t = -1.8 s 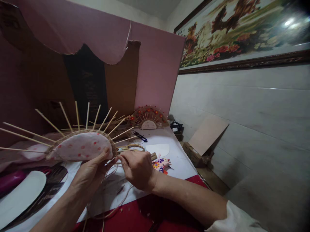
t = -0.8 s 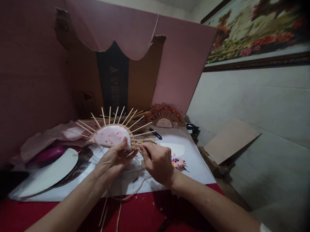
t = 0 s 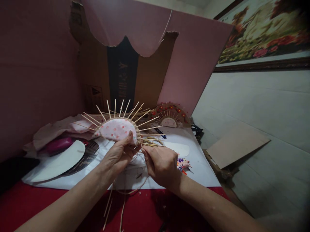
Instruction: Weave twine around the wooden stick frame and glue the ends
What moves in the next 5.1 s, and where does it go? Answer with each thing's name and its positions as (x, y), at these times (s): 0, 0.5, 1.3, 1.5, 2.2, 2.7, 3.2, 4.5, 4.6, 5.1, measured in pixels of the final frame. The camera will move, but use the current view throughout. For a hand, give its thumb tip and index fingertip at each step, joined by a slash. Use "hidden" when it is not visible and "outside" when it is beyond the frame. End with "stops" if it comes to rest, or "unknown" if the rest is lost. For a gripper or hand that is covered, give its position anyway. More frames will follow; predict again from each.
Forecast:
semicircular polka-dot frame with wooden sticks: (118, 130) (111, 127) (125, 133) (126, 132) (119, 130) (112, 126) (121, 128) (136, 138) (135, 137) (131, 135)
length of jute twine: (141, 147) (154, 137) (154, 137) (153, 137) (157, 131) (163, 131) (163, 128) (155, 140) (155, 140) (153, 137)
left hand: (133, 134)/(131, 133) (129, 132)/(125, 132) (140, 138)/(138, 140) (141, 139)/(141, 139) (135, 137)/(134, 136) (128, 131)/(126, 130) (142, 139)/(142, 136) (147, 146)/(152, 145) (148, 146)/(152, 145) (147, 143)/(148, 141)
right hand: (144, 152)/(142, 151) (159, 135)/(159, 137) (157, 134)/(156, 137) (155, 135)/(153, 138) (158, 131)/(158, 134) (166, 128)/(168, 134) (165, 127)/(167, 132) (148, 145)/(148, 144) (148, 144)/(148, 144) (152, 137)/(153, 142)

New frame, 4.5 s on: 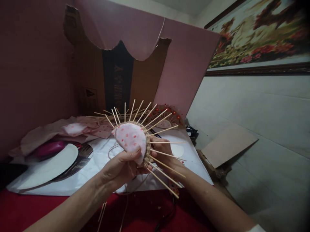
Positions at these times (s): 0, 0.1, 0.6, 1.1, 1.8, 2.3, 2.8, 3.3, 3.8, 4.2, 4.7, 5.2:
semicircular polka-dot frame with wooden sticks: (131, 140) (130, 139) (126, 138) (116, 132) (124, 134) (132, 139) (136, 141) (126, 134) (128, 135) (127, 135) (128, 139) (127, 140)
length of jute twine: (150, 142) (150, 142) (149, 139) (158, 133) (162, 129) (152, 136) (154, 147) (167, 129) (153, 143) (151, 140) (152, 136) (166, 125)
left hand: (142, 147)/(147, 146) (143, 148)/(147, 147) (142, 145)/(143, 142) (131, 140)/(131, 137) (140, 146)/(141, 141) (142, 151)/(145, 149) (147, 158)/(150, 146) (140, 151)/(140, 141) (144, 152)/(141, 144) (142, 152)/(143, 147) (140, 144)/(141, 138) (138, 144)/(140, 138)
right hand: (144, 147)/(144, 146) (144, 146)/(143, 145) (147, 139)/(148, 144) (158, 129)/(164, 135) (163, 127)/(165, 131) (151, 135)/(152, 139) (144, 143)/(143, 143) (168, 123)/(173, 132) (156, 139)/(157, 144) (156, 141)/(152, 141) (158, 137)/(155, 138) (168, 126)/(166, 129)

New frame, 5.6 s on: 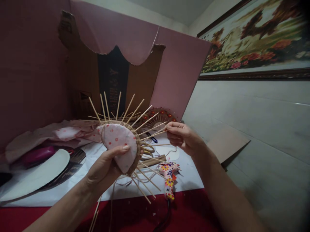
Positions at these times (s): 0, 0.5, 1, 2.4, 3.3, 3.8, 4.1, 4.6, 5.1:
semicircular polka-dot frame with wooden sticks: (121, 144) (130, 151) (132, 156) (119, 134) (119, 142) (123, 130) (100, 113) (94, 115) (121, 138)
length of jute twine: (165, 128) (149, 140) (148, 140) (170, 115) (139, 130) (145, 132) (148, 133) (138, 119) (140, 129)
left hand: (130, 148)/(131, 139) (137, 158)/(144, 155) (138, 164)/(146, 157) (128, 144)/(131, 134) (125, 143)/(127, 141) (130, 126)/(132, 126) (114, 118)/(108, 110) (101, 115)/(104, 109) (126, 135)/(129, 134)
right hand: (166, 127)/(168, 131) (146, 140)/(150, 144) (141, 146)/(147, 147) (171, 108)/(174, 114) (131, 130)/(137, 134) unknown

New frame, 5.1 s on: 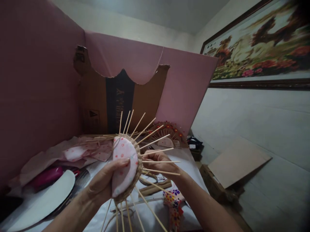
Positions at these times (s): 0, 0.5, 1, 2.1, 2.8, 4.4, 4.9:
semicircular polka-dot frame with wooden sticks: (125, 166) (124, 177) (121, 173) (131, 190) (132, 204) (124, 210) (124, 208)
length of jute twine: (144, 157) (147, 154) (160, 146) (143, 159) (139, 163) (160, 147) (143, 170)
left hand: (130, 162)/(133, 161) (130, 177)/(130, 172) (130, 173)/(130, 170) (137, 191)/(141, 187) (139, 186)/(140, 183) (134, 198)/(135, 189) unknown
right hand: (140, 161)/(144, 164) (148, 152)/(148, 155) (161, 142)/(164, 147) (138, 163)/(140, 165) (136, 165)/(138, 167) (160, 147)/(163, 143) (142, 176)/(143, 174)

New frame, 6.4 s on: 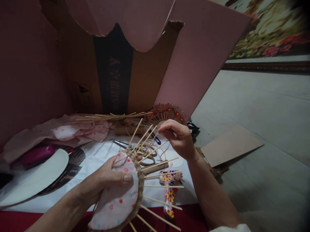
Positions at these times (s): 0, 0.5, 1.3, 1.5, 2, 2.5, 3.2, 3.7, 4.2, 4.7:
semicircular polka-dot frame with wooden sticks: (118, 193) (118, 196) (120, 192) (121, 193) (118, 200) (119, 201) (120, 202) (119, 199) (118, 189) (105, 169)
length of jute twine: (157, 131) (160, 129) (163, 128) (160, 131) (149, 141) (132, 150) (137, 145) (136, 142) (140, 170) (159, 128)
left hand: (134, 177)/(139, 159) (133, 182)/(139, 156) (136, 182)/(139, 160) (139, 183)/(144, 161) (134, 188)/(139, 170) (137, 192)/(141, 180) (137, 198)/(147, 173) (140, 185)/(145, 159) (135, 164)/(131, 153) (112, 146)/(103, 137)
right hand: (162, 130)/(160, 133) (163, 128)/(162, 130) (165, 127)/(165, 129) (162, 130)/(161, 133) (148, 140)/(151, 139) (131, 152)/(133, 152) (136, 143)/(138, 142) (139, 135)/(140, 141) (146, 181)/(142, 186) (177, 132)/(174, 131)

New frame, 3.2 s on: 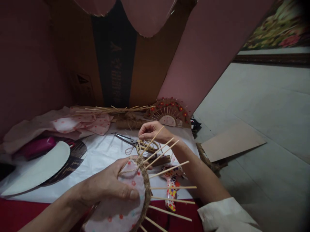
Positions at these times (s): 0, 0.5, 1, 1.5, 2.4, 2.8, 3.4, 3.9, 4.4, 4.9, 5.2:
semicircular polka-dot frame with wooden sticks: (122, 198) (121, 194) (120, 184) (106, 164) (49, 152) (7, 111) (77, 120) (114, 125) (144, 127) (173, 130) hidden
length of jute twine: (139, 140) (139, 137) (142, 165) (162, 123) (150, 106) (139, 112) (130, 125) (111, 149) (120, 152) (141, 150) (136, 152)
left hand: (140, 195)/(150, 169) (143, 181)/(147, 154) (137, 160)/(133, 147) (114, 140)/(103, 131) (59, 123)/(48, 108) outside unknown
right hand: (138, 138)/(141, 137) (143, 129)/(143, 137) (148, 177)/(145, 181) (182, 128)/(178, 126) (204, 102)/(204, 95) (190, 133)/(188, 122) (182, 172)/(169, 156) (121, 172)/(119, 143) (145, 145)/(146, 126) (159, 125)/(148, 126) unknown

